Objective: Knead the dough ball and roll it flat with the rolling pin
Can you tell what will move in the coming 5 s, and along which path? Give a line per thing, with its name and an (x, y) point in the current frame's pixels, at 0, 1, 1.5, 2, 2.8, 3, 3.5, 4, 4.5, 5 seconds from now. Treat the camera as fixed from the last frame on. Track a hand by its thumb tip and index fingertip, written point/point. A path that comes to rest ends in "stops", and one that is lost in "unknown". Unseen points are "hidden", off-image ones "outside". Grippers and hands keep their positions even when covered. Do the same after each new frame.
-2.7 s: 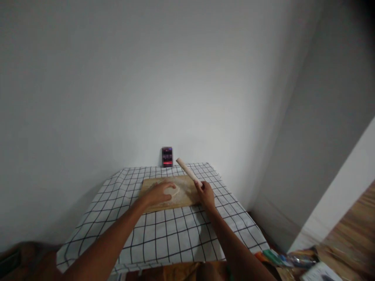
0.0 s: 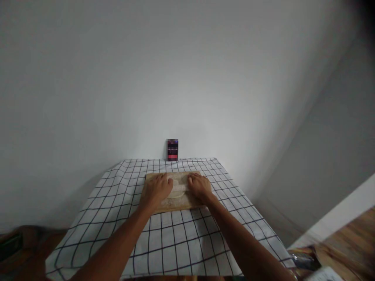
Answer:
wooden rolling pin: (179, 187) (176, 184) (176, 183) (179, 192) (178, 187) (179, 191) (181, 194) (181, 195) (180, 192) (179, 190)
left hand: (168, 178)/(166, 178) (170, 176)/(167, 178) (171, 172)/(166, 174) (175, 185)/(170, 178) (171, 181)/(169, 177) (172, 185)/(170, 179) (172, 191)/(172, 183) (173, 193)/(173, 183) (173, 185)/(172, 179) (171, 181)/(172, 176)
right hand: (189, 177)/(187, 178) (184, 172)/(183, 173) (182, 171)/(180, 173) (189, 184)/(187, 181) (189, 178)/(187, 180) (190, 182)/(188, 184) (192, 187)/(189, 186) (192, 188)/(189, 188) (191, 182)/(190, 185) (189, 180)/(190, 184)

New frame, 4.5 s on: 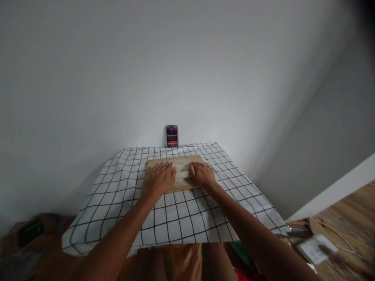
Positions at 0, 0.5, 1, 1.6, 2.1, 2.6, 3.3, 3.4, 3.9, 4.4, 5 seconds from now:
wooden rolling pin: (182, 175) (180, 173) (180, 176) (178, 172) (179, 172) (182, 180) (179, 169) (179, 170) (183, 175) (181, 171) (177, 167)
left hand: (174, 169)/(173, 164) (172, 166)/(173, 161) (172, 172)/(172, 164) (171, 166)/(171, 162) (172, 165)/(171, 160) (175, 178)/(175, 169) (171, 164)/(170, 161) (171, 164)/(170, 161) (176, 174)/(175, 165) (175, 169)/(175, 164) (171, 158)/(171, 154)
right hand: (192, 166)/(191, 169) (190, 163)/(192, 168) (190, 166)/(192, 171) (188, 161)/(189, 165) (189, 161)/(188, 164) (192, 173)/(190, 173) (183, 157)/(182, 158) (183, 157)/(182, 158) (190, 167)/(188, 167) (185, 160)/(184, 161) (179, 155)/(180, 155)

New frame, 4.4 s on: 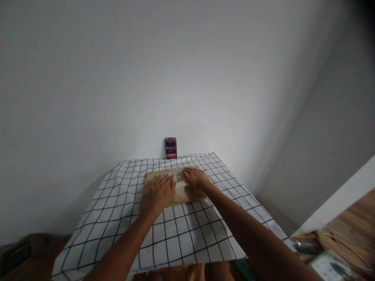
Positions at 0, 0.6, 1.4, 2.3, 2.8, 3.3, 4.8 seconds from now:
wooden rolling pin: (180, 184) (176, 179) (181, 189) (176, 184) (174, 180) (173, 177) (175, 182)
left hand: (174, 182)/(174, 177) (170, 170)/(170, 166) (174, 187)/(174, 178) (167, 176)/(167, 173) unknown
right hand: (184, 172)/(184, 173) (179, 167)/(179, 167) (187, 181)/(187, 183) (182, 174)/(184, 176) (181, 169)/(184, 171) (182, 160)/(184, 164) (183, 170)/(185, 173)

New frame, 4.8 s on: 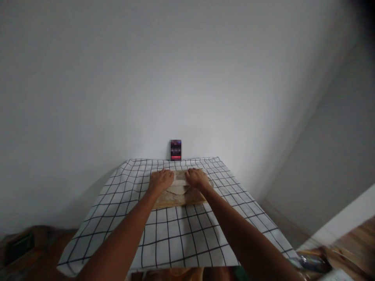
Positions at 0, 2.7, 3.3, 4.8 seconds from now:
wooden rolling pin: (179, 183) (175, 174) (176, 177) (176, 189)
right hand: (187, 172)/(189, 175) (180, 160)/(185, 164) (183, 167)/(185, 168) (186, 183)/(186, 185)

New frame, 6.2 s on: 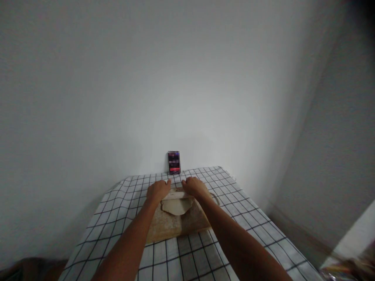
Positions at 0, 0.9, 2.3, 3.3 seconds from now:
left hand: (171, 180)/(165, 189) (167, 193)/(167, 193) stops

